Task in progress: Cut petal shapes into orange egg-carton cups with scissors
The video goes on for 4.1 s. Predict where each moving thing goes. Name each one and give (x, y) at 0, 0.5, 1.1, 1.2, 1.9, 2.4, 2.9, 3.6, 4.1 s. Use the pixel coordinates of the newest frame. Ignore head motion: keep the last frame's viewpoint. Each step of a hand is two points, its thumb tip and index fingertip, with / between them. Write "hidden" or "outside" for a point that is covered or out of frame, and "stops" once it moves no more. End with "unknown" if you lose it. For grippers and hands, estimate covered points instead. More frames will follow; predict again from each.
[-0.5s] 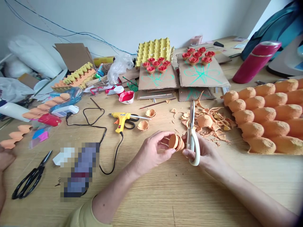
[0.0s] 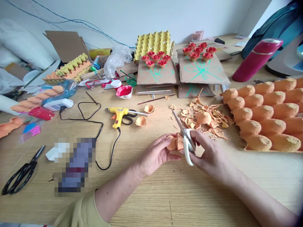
white-handled scissors: (185, 136) (185, 136) (190, 129) (189, 129) (187, 135) (190, 134) (193, 130) (188, 149) (192, 144)
orange egg-carton cup: (180, 143) (180, 144) (180, 140) (179, 141) (176, 148) (176, 148) (156, 133) (149, 135) (143, 137)
small orange egg-carton cup: (179, 143) (175, 144) (178, 139) (177, 141) (175, 147) (177, 147) (156, 132) hidden hidden
orange egg-carton cup: (172, 143) (166, 142) (162, 134) (162, 135) (159, 134) (159, 134) (159, 134) hidden hidden
left hand: (173, 138)/(179, 137) (173, 144)/(176, 137) (159, 136)/(163, 126) (158, 134)/(163, 124) (183, 166)/(181, 127) (183, 158)/(183, 136) (157, 139)/(160, 125) (168, 132)/(172, 122) (187, 116)/(182, 122)
right hand: (184, 149)/(186, 146) (184, 150)/(185, 147) (181, 146)/(182, 138) (179, 146)/(180, 140) (181, 149)/(176, 144) (183, 150)/(180, 147) (185, 143)/(180, 136) (192, 149)/(181, 166) (200, 149)/(180, 158)

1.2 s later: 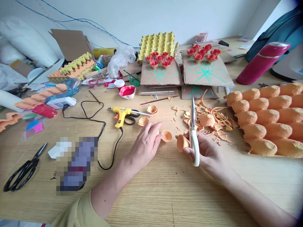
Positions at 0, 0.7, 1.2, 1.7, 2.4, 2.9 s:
white-handled scissors: (193, 131) (192, 137) (195, 136) (198, 132) (193, 151) (198, 146)
orange egg-carton cup: (183, 143) (181, 150) (182, 150) (160, 135) (153, 136) (148, 137)
small orange egg-carton cup: (180, 143) (179, 149) (181, 149) (160, 133) hidden hidden
left hand: (161, 135)/(166, 125) (189, 169)/(186, 129) (188, 160)/(188, 138) (160, 141)/(164, 126) (173, 134)/(177, 123) (193, 118)/(187, 124)
right hand: (183, 148)/(184, 141) (186, 151)/(180, 146) (188, 152)/(184, 149) (189, 146)/(184, 138) (197, 151)/(186, 168) (206, 151)/(184, 160)

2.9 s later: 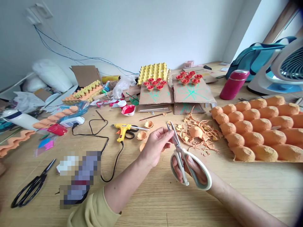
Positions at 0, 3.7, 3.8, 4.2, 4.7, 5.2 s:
white-handled scissors: (181, 153) (207, 134) (199, 140) (175, 163) (174, 165) (175, 167)
orange egg-carton cup: hidden (162, 146) (163, 143) (150, 135) (155, 138) (155, 140)
left hand: (175, 131)/(173, 136) (162, 150)/(164, 152) (161, 146)/(161, 147) (147, 138)/(147, 139) (152, 142)/(154, 143) (152, 142)/(155, 145)
right hand: (186, 156)/(172, 166) (208, 145)/(196, 138) unknown

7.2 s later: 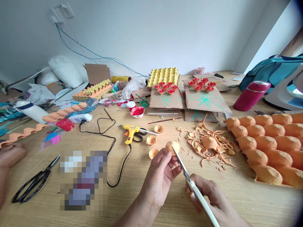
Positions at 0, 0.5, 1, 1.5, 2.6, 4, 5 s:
white-handled scissors: (190, 181) (189, 181) (190, 182) (191, 185) (204, 159) (188, 176) (189, 180)
orange egg-carton cup: (173, 148) (172, 149) (172, 150) (170, 151) (179, 166) (166, 144) (172, 147)
left hand: (171, 151)/(173, 153) (177, 155)/(175, 155) (185, 158)/(177, 159) (184, 158)/(176, 159) (179, 158)/(176, 166) (164, 150)/(164, 148) (170, 153)/(170, 155)
right hand: (187, 192)/(192, 202) (186, 190)/(195, 202) (187, 192)/(196, 204) (186, 194)/(196, 206) (195, 174)/(191, 166) (187, 190)/(189, 194) (186, 191)/(187, 191)

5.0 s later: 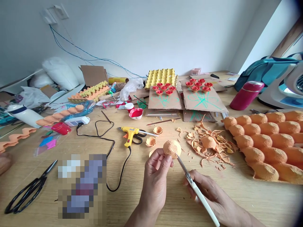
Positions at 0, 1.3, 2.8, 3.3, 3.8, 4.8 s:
orange egg-carton cup: (172, 149) (176, 147) (173, 143) (165, 144) (168, 149) (172, 148)
left hand: (171, 155)/(171, 157) (175, 154)/(175, 155) (176, 151)/(175, 155) (162, 149)/(165, 149) (162, 151)/(164, 156) (175, 156)/(176, 157)
right hand: (188, 192)/(189, 192) (190, 188)/(194, 192) (187, 184)/(193, 196) (188, 184)/(191, 193) (187, 191)/(190, 196) (188, 185)/(189, 188)

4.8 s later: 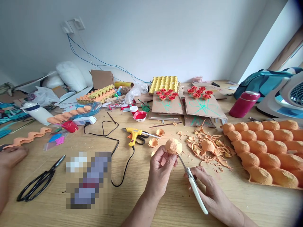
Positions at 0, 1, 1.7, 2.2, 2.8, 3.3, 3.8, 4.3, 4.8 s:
white-handled scissors: (190, 175) (190, 176) (191, 178) (191, 178) (189, 180) (189, 181) (185, 179) (203, 154) (206, 155)
orange egg-carton cup: (173, 147) (176, 148) (177, 149) (177, 150) (174, 150) (171, 150) (164, 145) (185, 164) (193, 169)
left hand: (176, 154)/(177, 155) (179, 155)/(178, 158) (179, 155)/(179, 159) (179, 155)/(178, 159) (182, 156)/(178, 156) (181, 155)/(177, 157) (167, 149)/(166, 149) (183, 158)/(182, 166) (191, 165)/(194, 168)
right hand: (187, 183)/(188, 186) (188, 185)/(188, 187) (188, 185)/(192, 189) (188, 185)/(192, 193) (187, 186)/(193, 196) (186, 187)/(194, 198) (184, 188)/(192, 197) (198, 172)/(192, 163) (202, 169)/(196, 161)

